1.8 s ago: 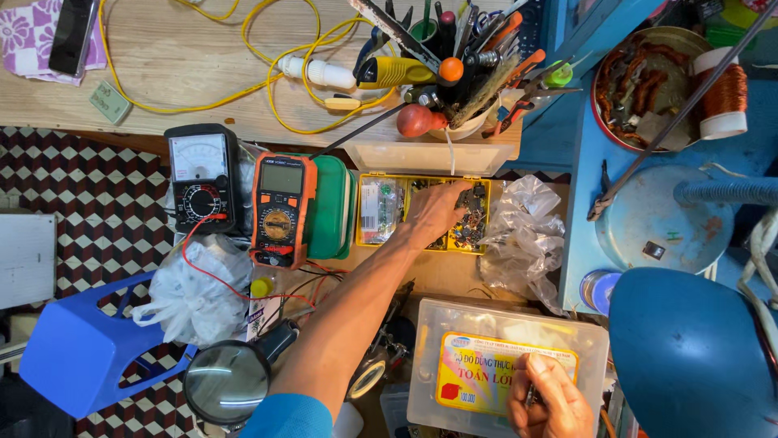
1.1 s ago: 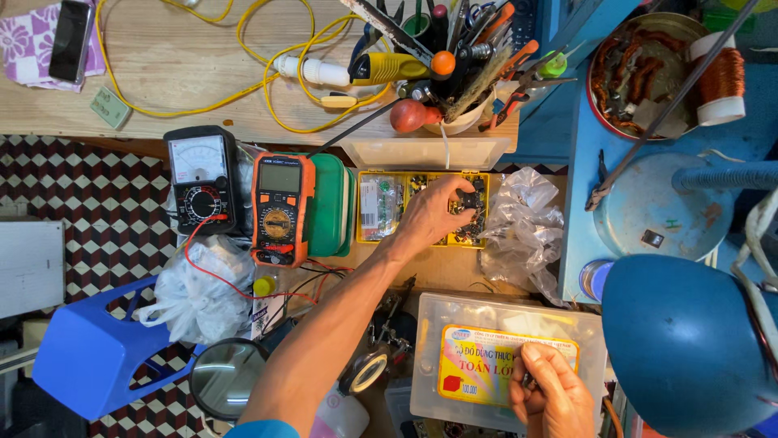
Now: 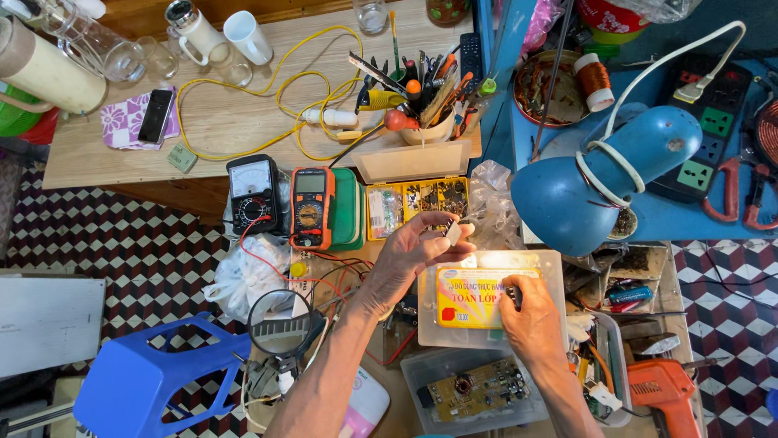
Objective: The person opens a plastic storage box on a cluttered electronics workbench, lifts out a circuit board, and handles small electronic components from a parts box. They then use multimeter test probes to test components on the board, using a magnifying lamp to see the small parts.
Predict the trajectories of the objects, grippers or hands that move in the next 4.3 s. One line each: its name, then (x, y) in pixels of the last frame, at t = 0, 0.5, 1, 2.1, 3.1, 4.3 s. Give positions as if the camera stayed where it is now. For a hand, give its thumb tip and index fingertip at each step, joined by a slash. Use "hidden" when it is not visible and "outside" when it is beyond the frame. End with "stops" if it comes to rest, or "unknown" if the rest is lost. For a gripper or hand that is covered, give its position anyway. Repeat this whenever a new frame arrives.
black handheld magnifying glass: (383, 306) (383, 306) (383, 306) (383, 306) (383, 306) (334, 346)
bunch of black transistors: (512, 294) (514, 293) hidden hidden hidden (483, 310)
black flat component with metal legs: (451, 229) (468, 291) (501, 292) (529, 248) (525, 288) hidden
left hand: (444, 240)/(455, 220) (479, 304)/(479, 278) (504, 310)/(512, 277) (516, 254)/(528, 240) (519, 295)/(518, 301) (296, 376)/(295, 344)
right hand: (505, 294)/(508, 282) (508, 298)/(520, 271) (515, 294)/(517, 282) (537, 265)/(539, 256) (519, 315)/(522, 308) (376, 345)/(369, 328)

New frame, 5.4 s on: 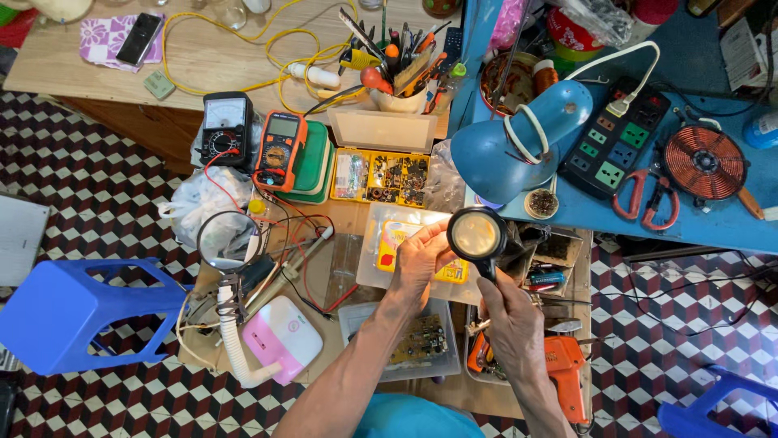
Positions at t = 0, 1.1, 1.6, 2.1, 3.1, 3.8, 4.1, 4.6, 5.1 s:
black handheld magnifying glass: (477, 236) (468, 221) (467, 222) (470, 225) (476, 227) (477, 230) (480, 227) (477, 226) (491, 254)
black flat component with metal legs: hidden (466, 225) (465, 227) (469, 228) (474, 230) (475, 233) (478, 231) (476, 230) (451, 233)
left hand: (447, 233)/(455, 224) (452, 227)/(462, 223) (452, 226)/(462, 223) (453, 230)/(466, 225) (457, 228)/(470, 225) (459, 231)/(471, 229) (460, 230)/(473, 226) (457, 231)/(470, 227) (442, 238)/(446, 227)
right hand: (483, 283)/(482, 267) (471, 268)/(468, 252) (469, 268)/(467, 252) (472, 273)/(471, 257) (479, 274)/(477, 258) (479, 277)/(477, 262) (481, 275)/(479, 260) (479, 272)/(478, 257) (487, 297)/(486, 283)

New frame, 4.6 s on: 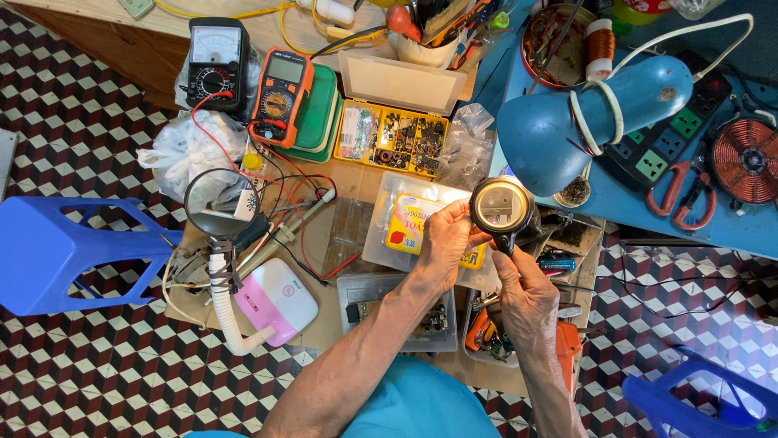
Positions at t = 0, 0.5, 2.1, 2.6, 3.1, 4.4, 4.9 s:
black handheld magnifying glass: (501, 208) (515, 241) hidden hidden (516, 377) (527, 327) (526, 323)
black flat component with metal legs: (498, 212) (471, 213) (423, 231) stops
left hand: (475, 210)/(490, 206) (460, 217)/(464, 204) (428, 152)/(424, 143) (426, 163)/(422, 150) (423, 144)/(420, 142) (446, 175)/(457, 168) (449, 181)/(458, 169)
right hand: (499, 259)/(498, 242) (506, 287)/(505, 271) unknown

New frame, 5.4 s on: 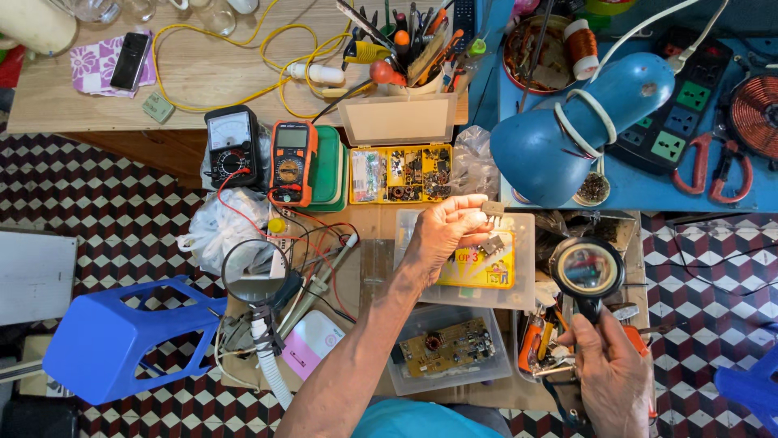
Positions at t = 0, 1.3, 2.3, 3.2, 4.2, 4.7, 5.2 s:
black handheld magnifying glass: (587, 270) (510, 233) (504, 233) (508, 233) (510, 232) (512, 237) outside
black flat component with metal legs: (492, 209) (506, 233) (503, 232) (504, 232) (505, 231) (505, 234) (495, 254)
left hand: (479, 216)/(483, 201) (484, 235)/(493, 223) (481, 241)/(490, 224) (483, 241)/(491, 226) (486, 239)/(494, 226) (482, 243)/(492, 228) (477, 265)/(482, 253)
right hand: (579, 320)/(569, 317) (530, 281)/(529, 253) (525, 284)/(526, 253) (528, 285)/(530, 256) (530, 284)/(532, 256) (529, 292)/(530, 264) outside

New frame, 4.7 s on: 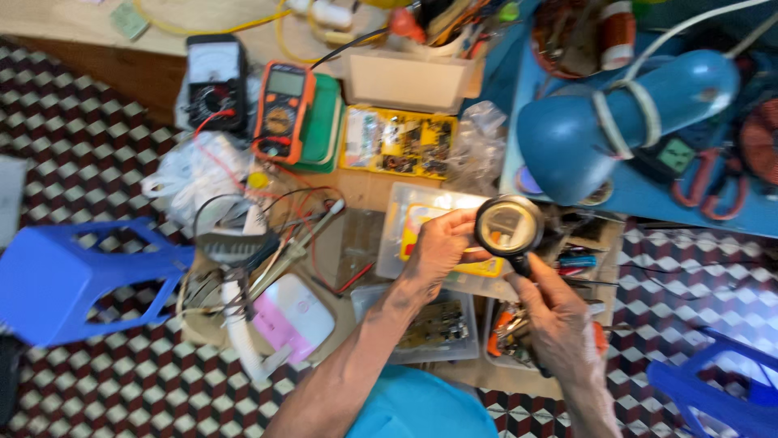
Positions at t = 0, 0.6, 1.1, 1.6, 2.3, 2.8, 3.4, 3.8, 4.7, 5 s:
black handheld magnifying glass: (508, 227) outside outside hidden hidden hidden hidden hidden hidden hidden
black flat component with metal legs: (501, 224) (487, 242) (485, 252) (458, 249) (449, 315) (433, 349) (432, 353) (423, 337) (431, 331) (425, 338)
left hand: (476, 229)/(488, 216) (469, 252)/(474, 239) (474, 261)/(474, 251) (452, 262)/(453, 253) (443, 327)/(445, 310) (427, 356)/(436, 345) (427, 362)/(436, 348) (422, 344)/(430, 334) (419, 327)/(434, 321) (411, 330)/(430, 321)
right hand: (516, 285)/(520, 256) outside outside (764, 267)/(750, 265) (466, 327)/(462, 317) (442, 367)/(452, 344) (441, 367)/(449, 350) (437, 347)/(437, 336) (464, 340)/(461, 320) (461, 347)/(459, 330)

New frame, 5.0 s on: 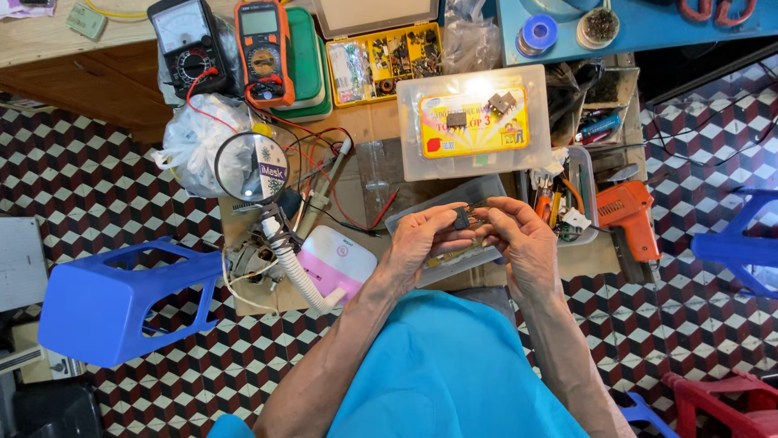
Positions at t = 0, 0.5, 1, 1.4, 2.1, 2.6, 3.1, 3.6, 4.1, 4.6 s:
bunch of black transistors: (501, 103) (501, 103) (501, 103) (501, 103) (501, 103) (501, 103) (501, 103) (498, 94) (486, 96) (440, 116)
black flat component with metal legs: (462, 218) (461, 222) (460, 223) (462, 217) (421, 198) (388, 177) (362, 189) (399, 177) (392, 173) (395, 158)
left hand: (447, 212)/(462, 205) (444, 212)/(463, 209) (444, 214)/(465, 211) (455, 220)/(465, 215) (418, 203)/(427, 191) (394, 186)/(387, 167) (364, 200)/(360, 184) (398, 187)/(398, 170) (390, 181)/(390, 169) (394, 166)/(394, 155)
right hand: (499, 211)/(493, 200) (498, 215)/(491, 206) (499, 217)/(491, 208) (499, 217)/(491, 208) (520, 267)/(514, 262) (517, 275)/(511, 272) (489, 231)/(482, 228) (497, 106)/(505, 75) (478, 113)/(480, 87) (447, 123)/(444, 99)

